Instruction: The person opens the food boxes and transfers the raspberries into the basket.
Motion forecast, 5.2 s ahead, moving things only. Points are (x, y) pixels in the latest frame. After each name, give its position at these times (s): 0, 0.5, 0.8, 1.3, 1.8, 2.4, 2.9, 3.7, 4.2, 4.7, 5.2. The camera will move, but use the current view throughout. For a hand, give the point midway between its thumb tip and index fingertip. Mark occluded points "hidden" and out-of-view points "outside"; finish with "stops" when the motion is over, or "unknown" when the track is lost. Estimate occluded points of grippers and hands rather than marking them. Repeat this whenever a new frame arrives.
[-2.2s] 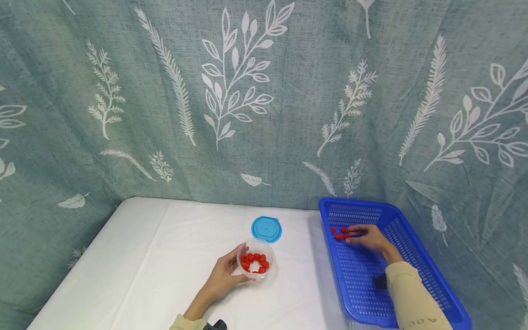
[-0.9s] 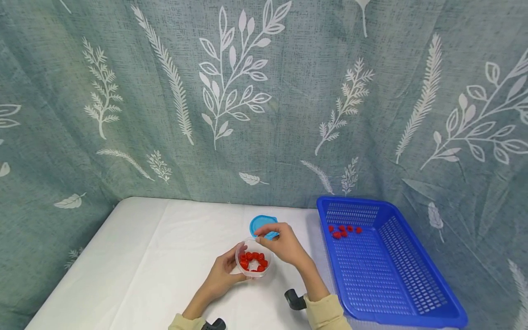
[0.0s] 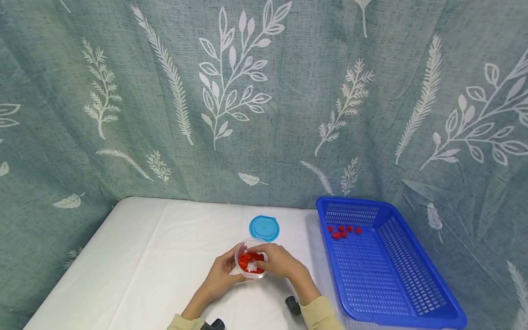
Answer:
red raspberry: hidden hidden hidden (253, 262) (254, 261) (257, 256) (257, 256) (316, 221) (344, 208) (349, 222) (355, 238)
right hand: (258, 254) (258, 257) (258, 256) (260, 261) (258, 259) (262, 255) (262, 253) (318, 221) (345, 207) (351, 220) (357, 236)

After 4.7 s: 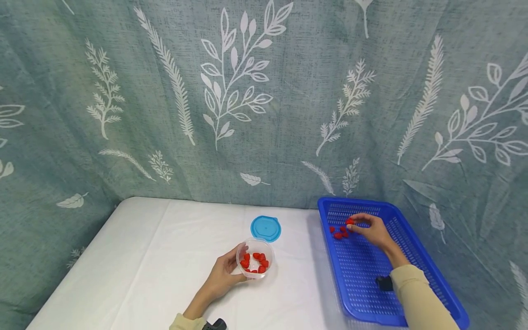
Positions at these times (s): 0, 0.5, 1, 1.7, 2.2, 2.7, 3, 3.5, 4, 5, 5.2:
red raspberry: (351, 222) (357, 238) stops
right hand: (352, 220) (359, 237) (358, 228) (314, 212) (272, 248) (264, 253) (263, 255) (262, 255) (263, 262) (261, 259) (261, 256)

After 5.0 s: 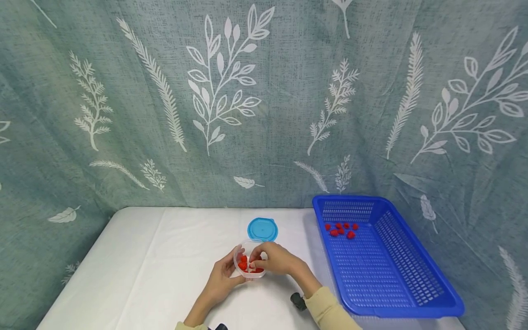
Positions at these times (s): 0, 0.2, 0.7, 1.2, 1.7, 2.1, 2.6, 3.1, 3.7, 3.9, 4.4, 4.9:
red raspberry: (254, 260) (253, 258) (256, 257) (256, 252) (294, 224) (332, 196) (357, 198) (363, 214) (361, 232) (361, 232) stops
right hand: (258, 261) (258, 258) (260, 255) (261, 249) (298, 225) (333, 197) (357, 198) (363, 214) (363, 231) (362, 232) (362, 227) (351, 191)

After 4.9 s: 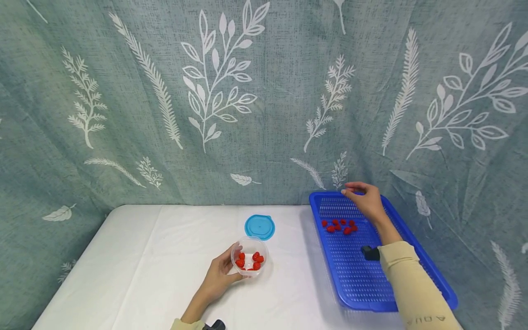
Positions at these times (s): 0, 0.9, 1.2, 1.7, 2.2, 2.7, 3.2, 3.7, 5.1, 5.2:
red raspberry: hidden hidden hidden hidden hidden hidden (251, 256) (249, 258) (297, 215) (306, 208)
right hand: (347, 188) (277, 214) (264, 239) (260, 253) (259, 253) (257, 256) (256, 253) (255, 253) (301, 214) (310, 207)

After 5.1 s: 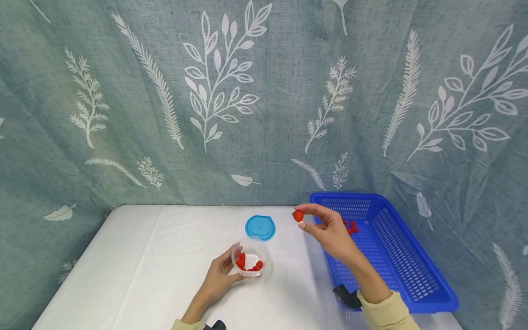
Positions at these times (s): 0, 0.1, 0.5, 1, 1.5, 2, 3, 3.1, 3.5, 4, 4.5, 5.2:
red raspberry: (298, 215) (307, 208) (329, 198) (337, 205) (338, 226) (336, 235) (332, 240) stops
right hand: (302, 215) (311, 208) (332, 198) (337, 205) (340, 225) (338, 234) (335, 220) (333, 211) (310, 206) (263, 247) (259, 256) (259, 258)

